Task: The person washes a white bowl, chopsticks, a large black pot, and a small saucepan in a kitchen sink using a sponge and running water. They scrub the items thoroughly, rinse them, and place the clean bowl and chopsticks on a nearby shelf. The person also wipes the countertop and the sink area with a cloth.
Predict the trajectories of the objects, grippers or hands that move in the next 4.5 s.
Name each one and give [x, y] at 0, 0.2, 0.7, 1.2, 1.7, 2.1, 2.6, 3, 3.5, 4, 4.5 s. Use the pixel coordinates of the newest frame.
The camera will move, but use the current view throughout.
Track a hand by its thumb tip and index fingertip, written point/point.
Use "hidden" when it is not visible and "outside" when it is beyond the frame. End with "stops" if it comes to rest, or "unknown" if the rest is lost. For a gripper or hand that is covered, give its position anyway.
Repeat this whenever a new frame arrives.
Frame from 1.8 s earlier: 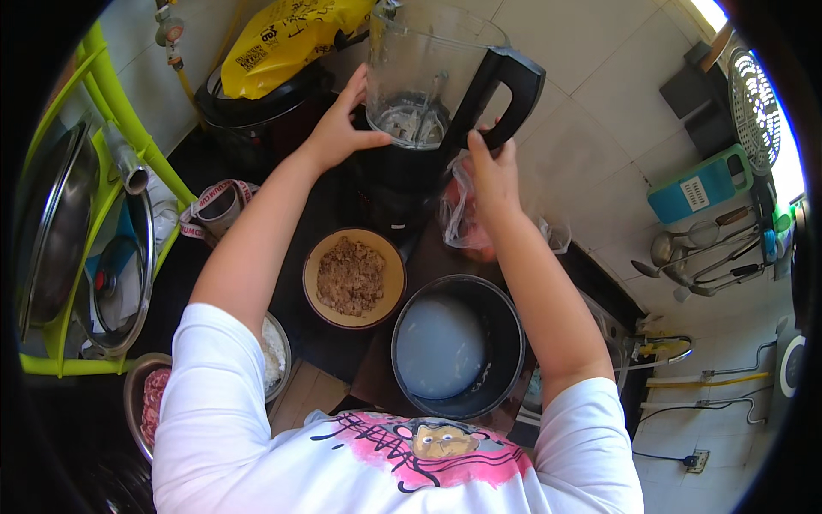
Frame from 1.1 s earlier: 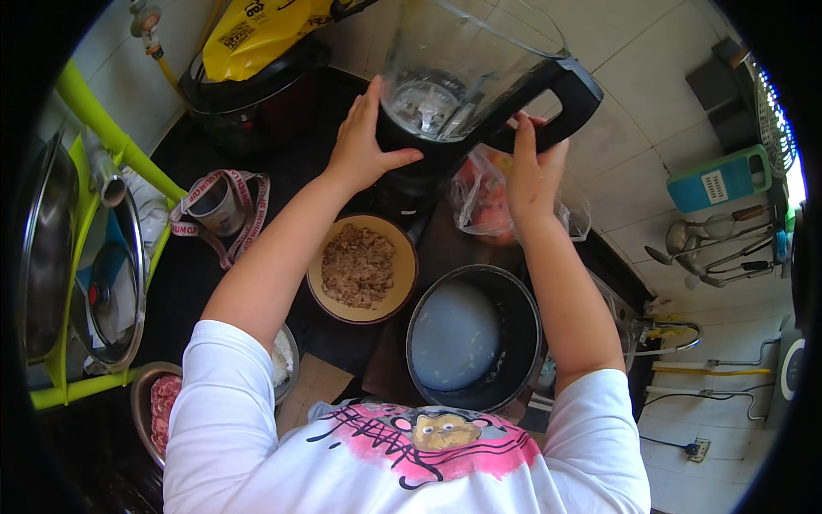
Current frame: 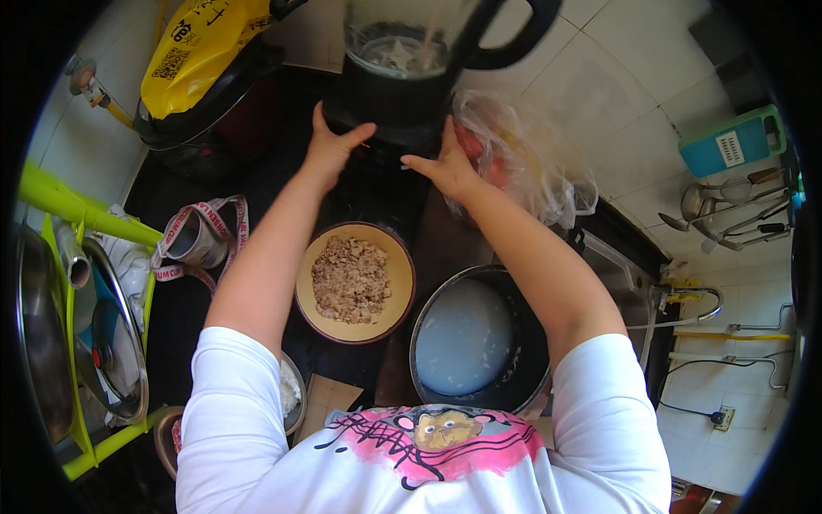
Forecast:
blender with clear jar and black base: [398, 71] [395, 75] [401, 136] [401, 136] hidden hidden hidden hidden hidden hidden hidden
white bowl with flower pattern: hidden hidden hidden [622, 336] [603, 324] [583, 314] [593, 337] [607, 315] [612, 352] [689, 319] [696, 310]
left hand: [377, 126]/[329, 102] [377, 122]/[324, 105] [390, 155]/[346, 125] [388, 376]/[396, 366] [409, 413]/[423, 407] [553, 408]/[553, 401] [590, 344]/[574, 333] [587, 315]/[602, 291] [602, 359]/[592, 340] [692, 320]/[680, 304] [700, 310]/[690, 297]
right hand: [405, 162]/[450, 115] [406, 154]/[444, 103] [477, 241]/[464, 214] [607, 344]/[602, 343] [602, 334]/[597, 336] [591, 323]/[589, 325] [594, 344]/[590, 353] [607, 350]/[599, 353] [690, 306]/[690, 302] [711, 280]/[706, 277] [706, 284]/[700, 279]

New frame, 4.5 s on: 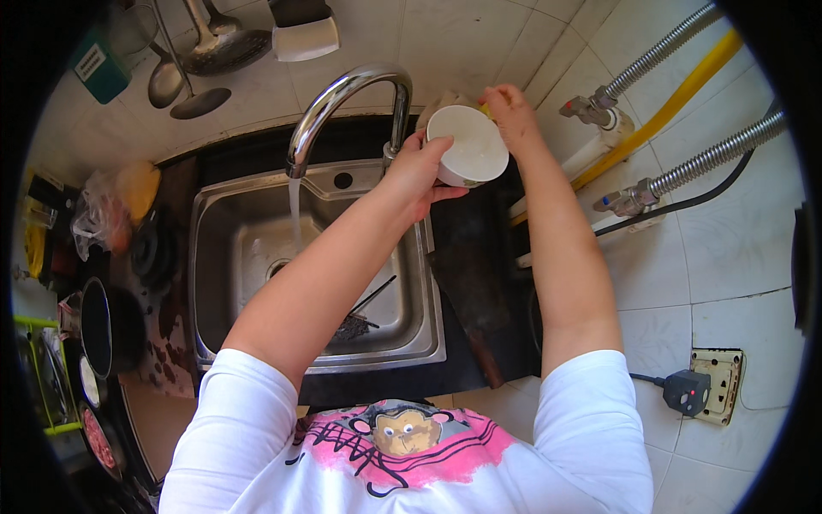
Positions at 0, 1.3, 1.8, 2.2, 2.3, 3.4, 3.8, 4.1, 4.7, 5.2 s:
white bowl with flower pattern: [466, 146] [250, 295] [298, 253] [311, 260] [307, 270] [312, 270] [290, 278] [313, 261] [297, 268] [304, 265]
blue-green dishcloth: hidden [259, 293] [311, 268] [305, 277] [317, 276] [316, 294] [317, 308] [349, 272] [301, 259] [338, 301]
left hand: [450, 138]/[439, 134] [243, 293]/[242, 283] [281, 245]/[278, 237] [298, 261]/[295, 250] [293, 264]/[292, 252] [305, 277]/[293, 262] [277, 260]/[298, 258] [278, 260]/[302, 251] [305, 270]/[310, 266] [313, 280]/[315, 268]
right hand: [485, 90]/[487, 93] [265, 308]/[261, 279] [307, 299]/[291, 285] [314, 294]/[307, 285] [326, 296]/[319, 290] [317, 307]/[308, 295] [298, 294]/[297, 289] [343, 235]/[335, 242] [300, 277]/[291, 264] [330, 247]/[306, 264]

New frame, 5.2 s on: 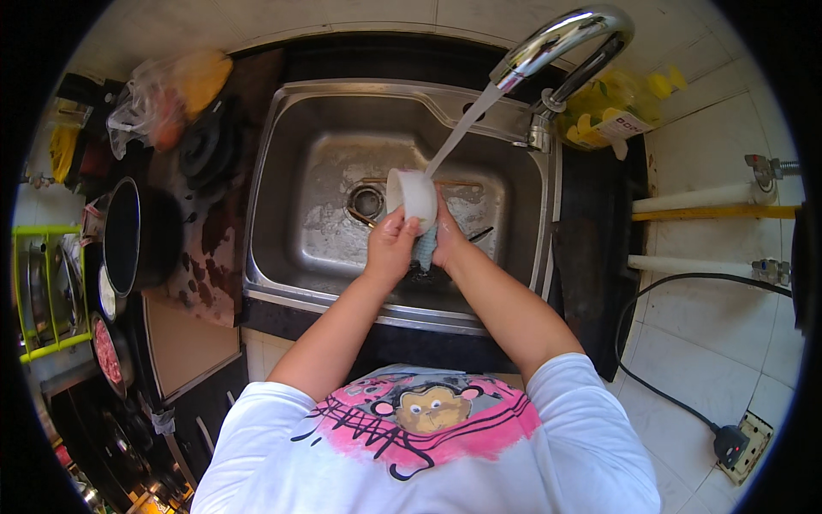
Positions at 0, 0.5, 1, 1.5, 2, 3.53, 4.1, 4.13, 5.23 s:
white bowl with flower pattern: [411, 199] [424, 208] [384, 190] [324, 218] stops
bunch of wooden and black chopsticks: [475, 235] [475, 235] [475, 235] [398, 237] [395, 219] [375, 239] [384, 255] [382, 254] [427, 188]
blue-green dishcloth: [425, 245] [445, 254] [437, 192] [483, 246] [483, 246] [453, 245] [416, 202] [407, 201] [448, 219]
left hand: [418, 219]/[420, 204] [412, 228]/[414, 198] [370, 194]/[375, 187] [327, 236]/[334, 233] [326, 233]/[338, 240] [379, 209]/[386, 217] [403, 226]/[403, 236] [400, 225]/[400, 235] [377, 219]/[398, 228]
right hand: [438, 184]/[403, 196] [433, 215]/[434, 211] [415, 201]/[433, 194] [431, 266]/[432, 262] [408, 234]/[408, 223] [456, 249]/[458, 239] [414, 173]/[416, 182] [408, 179]/[412, 188] [453, 124]/[446, 141]

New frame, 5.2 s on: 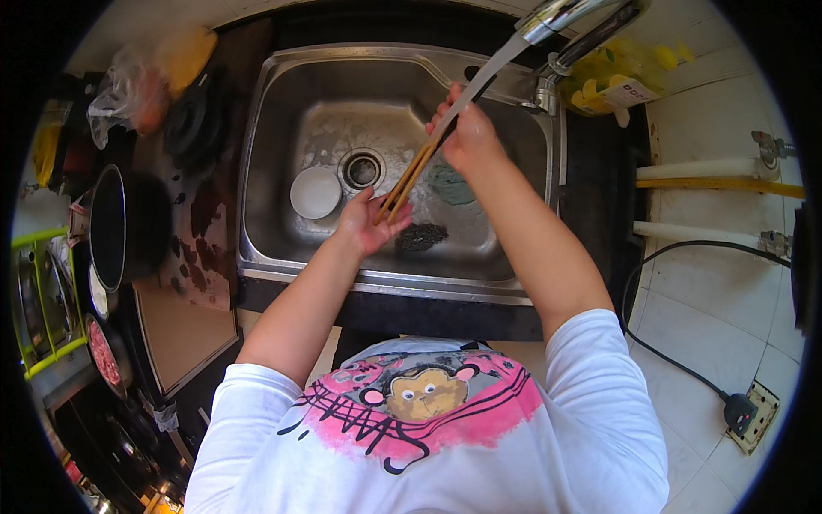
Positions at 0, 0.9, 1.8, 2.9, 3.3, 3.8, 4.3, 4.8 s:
white bowl with flower pattern: [316, 193] [342, 180] [423, 175] [422, 200] [410, 165] [390, 167] [406, 176] [392, 184]
bunch of wooden and black chopsticks: [430, 152] [450, 180] [462, 164] [434, 162] [448, 171] [431, 164] [443, 174] [430, 180]
left hand: [375, 187]/[397, 196] [346, 199]/[348, 192] [408, 176]/[407, 176] [417, 183]/[425, 174] [416, 191]/[422, 181] [405, 182]/[407, 181] [395, 192]/[396, 176] [380, 194]/[380, 178]
right hand: [455, 86]/[448, 104] [430, 179]/[438, 192] [446, 184]/[448, 172] [446, 197]/[448, 185] [429, 178]/[432, 179] [415, 172]/[422, 174] [421, 180]/[426, 184] [416, 186]/[418, 185]

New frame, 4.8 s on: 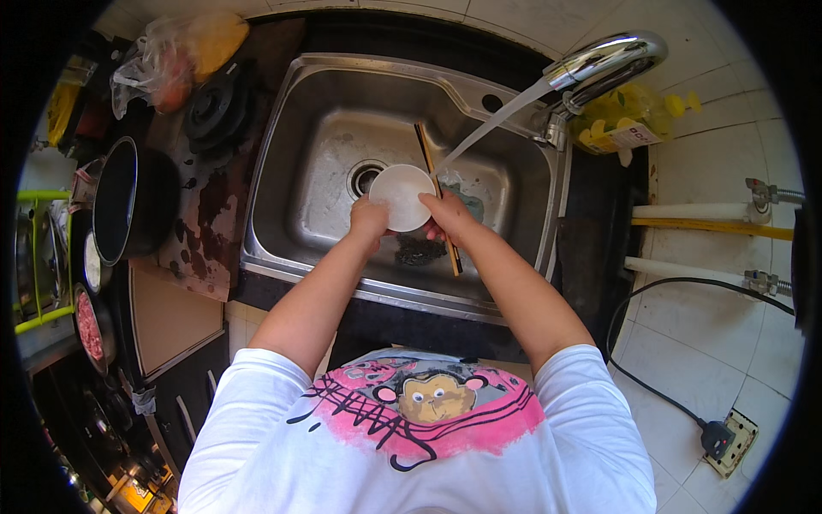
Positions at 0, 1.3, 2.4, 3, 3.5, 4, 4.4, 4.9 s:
white bowl with flower pattern: [402, 198] [379, 173] [354, 156] [495, 221] [576, 466] outside outside outside
bunch of wooden and black chopsticks: [438, 199] [436, 169] [556, 343] outside outside outside stops
left hand: [388, 206]/[389, 190] [351, 189]/[352, 153] [346, 168]/[359, 166] [479, 230]/[496, 236] [558, 473]/[559, 462] outside outside outside
right hand: [424, 203]/[426, 202] [421, 182]/[428, 188] [551, 291]/[539, 283] outside outside outside outside outside

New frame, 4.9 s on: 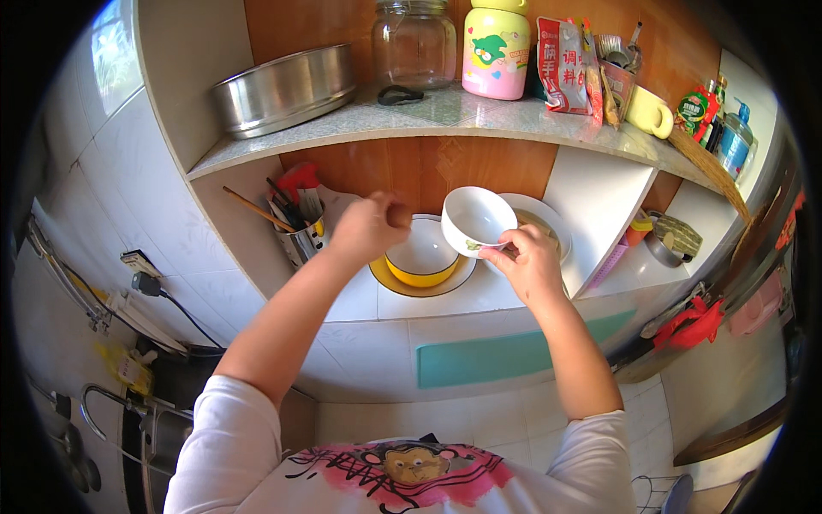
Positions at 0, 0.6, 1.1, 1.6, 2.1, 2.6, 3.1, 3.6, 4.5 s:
white bowl with flower pattern: [479, 222] [403, 277] [343, 55] [272, 60] hidden hidden hidden hidden hidden
blue-green dishcloth: [204, 466] [204, 466] [204, 466] [204, 466] [204, 466] [204, 466] [204, 466] [223, 475] [234, 444]
brown egg: [399, 215] [390, 290] hidden hidden hidden hidden hidden hidden hidden
left hand: [403, 229]/[396, 206] [381, 307]/[398, 276] [256, 96]/[252, 61] [232, 254]/[223, 213] [240, 320]/[234, 298] [217, 445]/[206, 431] outside outside unknown
right hand: [479, 254]/[499, 245] [420, 325]/[443, 294] [375, 49]/[412, 59] [269, 59]/[313, 46] [314, 76]/[338, 60] [159, 371]/[163, 364] [205, 470]/[211, 468] [221, 474]/[220, 469] [241, 446]/[236, 439]

